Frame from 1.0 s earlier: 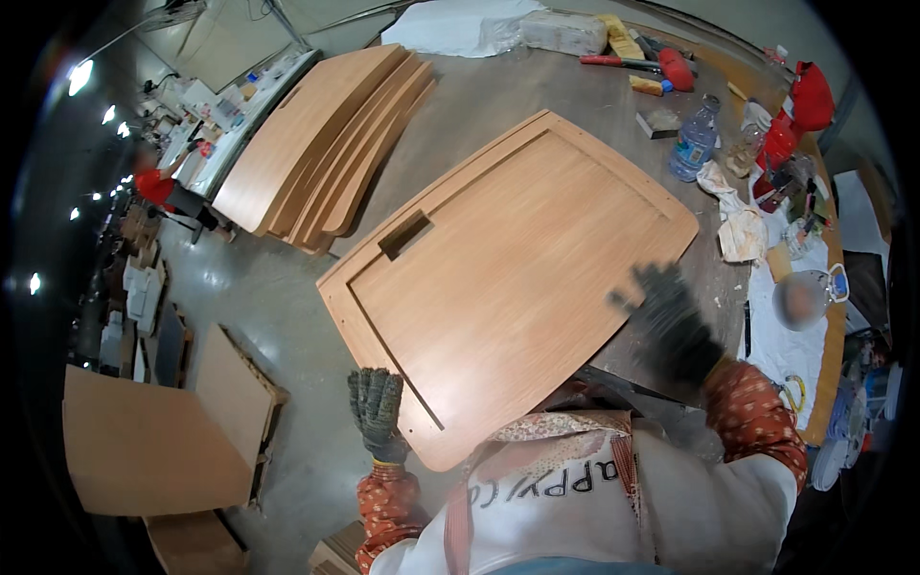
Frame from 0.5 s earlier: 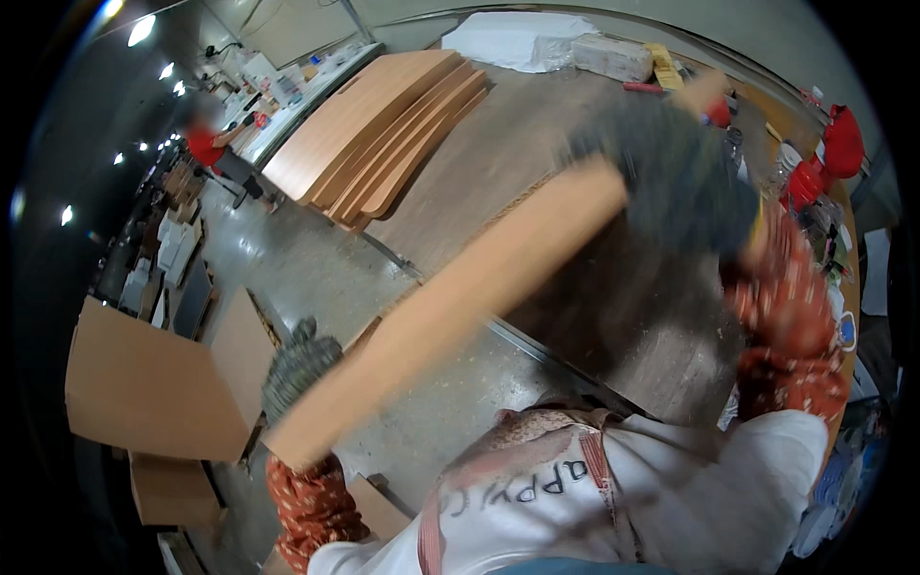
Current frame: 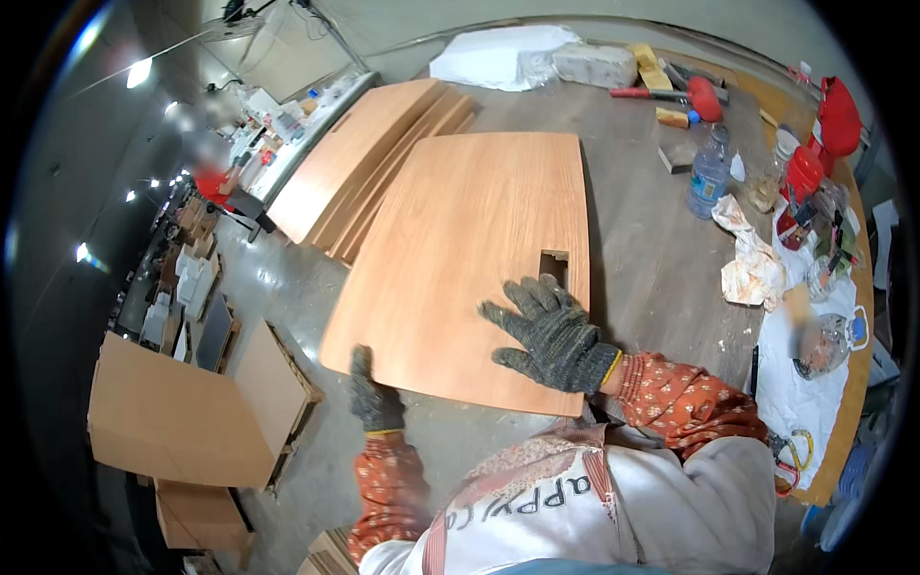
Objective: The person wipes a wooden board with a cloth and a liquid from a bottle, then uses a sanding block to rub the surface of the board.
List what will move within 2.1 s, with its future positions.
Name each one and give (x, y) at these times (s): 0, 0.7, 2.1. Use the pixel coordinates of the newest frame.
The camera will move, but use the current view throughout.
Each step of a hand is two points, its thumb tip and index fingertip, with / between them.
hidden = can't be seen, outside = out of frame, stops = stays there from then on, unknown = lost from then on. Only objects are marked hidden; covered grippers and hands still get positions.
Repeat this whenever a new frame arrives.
wooden board with a rectangular slot: (474, 259) (510, 245) (509, 246)
left hand: (364, 353)/(363, 338) (443, 349)/(450, 344) (407, 300)/(413, 308)
right hand: (504, 355)/(495, 309) (569, 358)/(565, 319) (600, 305)/(598, 276)

